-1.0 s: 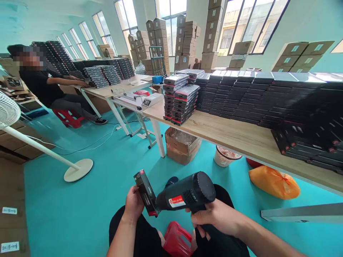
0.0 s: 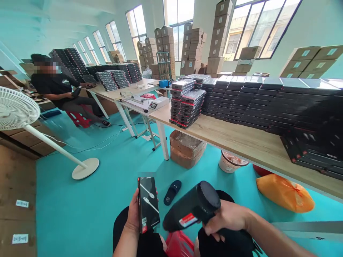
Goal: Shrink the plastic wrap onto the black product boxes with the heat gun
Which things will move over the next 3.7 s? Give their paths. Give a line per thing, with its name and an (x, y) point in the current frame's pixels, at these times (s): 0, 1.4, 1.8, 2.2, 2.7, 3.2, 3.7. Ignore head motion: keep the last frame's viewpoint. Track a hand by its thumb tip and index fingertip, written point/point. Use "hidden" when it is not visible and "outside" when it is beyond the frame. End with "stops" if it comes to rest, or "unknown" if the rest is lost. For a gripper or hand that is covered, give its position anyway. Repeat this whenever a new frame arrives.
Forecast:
black heat gun: (195, 208) (182, 203) (186, 192) (190, 180) (185, 184) (189, 172) (195, 199)
black product box in plastic wrap: (148, 204) (142, 194) (143, 193) (152, 188) (148, 190) (154, 195) (149, 194)
left hand: (144, 188)/(155, 188) (136, 190)/(139, 188) (137, 190)/(140, 189) (155, 186)/(153, 182) (157, 191)/(155, 185) (149, 191)/(149, 186) (142, 192)/(142, 189)
right hand: (204, 227)/(202, 224) (186, 223)/(184, 219) unknown

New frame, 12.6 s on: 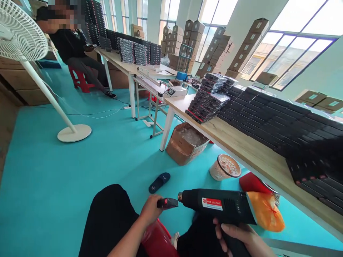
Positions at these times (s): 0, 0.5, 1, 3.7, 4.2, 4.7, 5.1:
black heat gun: (221, 206) (217, 203) (212, 202) (186, 208) (209, 214) (198, 200) (215, 207)
black product box in plastic wrap: (168, 203) (166, 200) (165, 197) hidden (157, 193) (155, 195) (161, 199)
right hand: (219, 220)/(212, 223) (215, 218)/(211, 221) (215, 217)/(209, 219) (192, 235)/(193, 232) (208, 226)/(198, 228) (192, 216)/(190, 220) (211, 218)/(202, 218)

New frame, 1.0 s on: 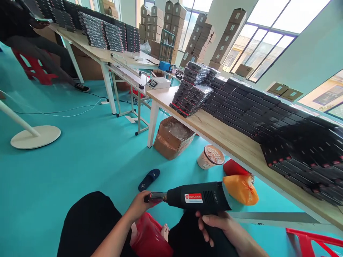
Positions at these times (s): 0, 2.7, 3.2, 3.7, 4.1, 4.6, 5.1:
black heat gun: (202, 198) (176, 209) (199, 211) (188, 199) (204, 203) (187, 199) (189, 198)
black product box in plastic wrap: (155, 198) hidden (145, 196) (144, 198) (150, 201) (150, 207) (148, 198)
right hand: (205, 214)/(199, 216) (183, 238)/(184, 234) (198, 224)/(189, 226) (182, 217)/(180, 220) (201, 214)/(193, 214) (186, 220)/(181, 219) (181, 219)/(179, 222)

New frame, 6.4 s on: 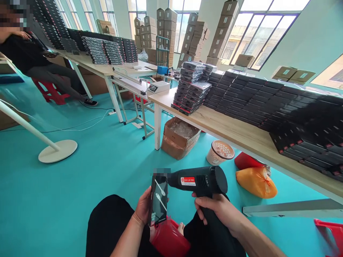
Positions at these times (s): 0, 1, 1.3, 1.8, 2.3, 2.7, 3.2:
black heat gun: (198, 182) (192, 192) (192, 199) (197, 209) (195, 202) (194, 197) (202, 197)
black product box in plastic wrap: (159, 199) (156, 194) (155, 195) (150, 189) (146, 188) (148, 187) (144, 188)
left hand: (154, 187)/(162, 187) (152, 184)/(162, 183) (151, 183)/(161, 182) (143, 180)/(152, 179) (140, 183)/(144, 182) (139, 183)/(142, 186) (140, 185)/(145, 179)
right hand: (195, 203)/(193, 204) (199, 216)/(199, 215) (199, 223)/(200, 225) (197, 233)/(195, 233) unknown

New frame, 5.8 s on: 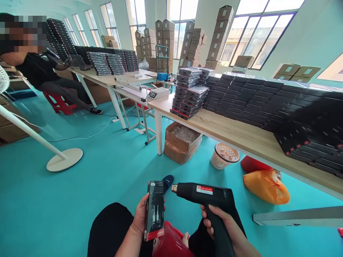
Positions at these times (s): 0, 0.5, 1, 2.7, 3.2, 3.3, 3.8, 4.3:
black heat gun: (209, 197) (189, 192) (191, 200) (193, 228) (194, 205) (183, 214) (196, 194) (211, 215)
black product box in plastic wrap: (155, 209) (158, 208) (159, 209) (151, 200) (148, 198) (144, 198) (147, 200) (150, 200)
left hand: (153, 193)/(162, 196) (153, 193)/(159, 196) (155, 195)/(159, 195) (145, 189)/(154, 187) (137, 195)/(144, 189) (138, 195)/(145, 190) (142, 196)/(145, 188) (145, 197)/(147, 189)
right hand: (208, 204)/(203, 208) (187, 215)/(185, 214) (194, 213)/(189, 213) (202, 252)/(203, 253) (186, 226)/(187, 239) (182, 237)/(185, 250) (191, 213)/(187, 217) (214, 233)/(205, 233)

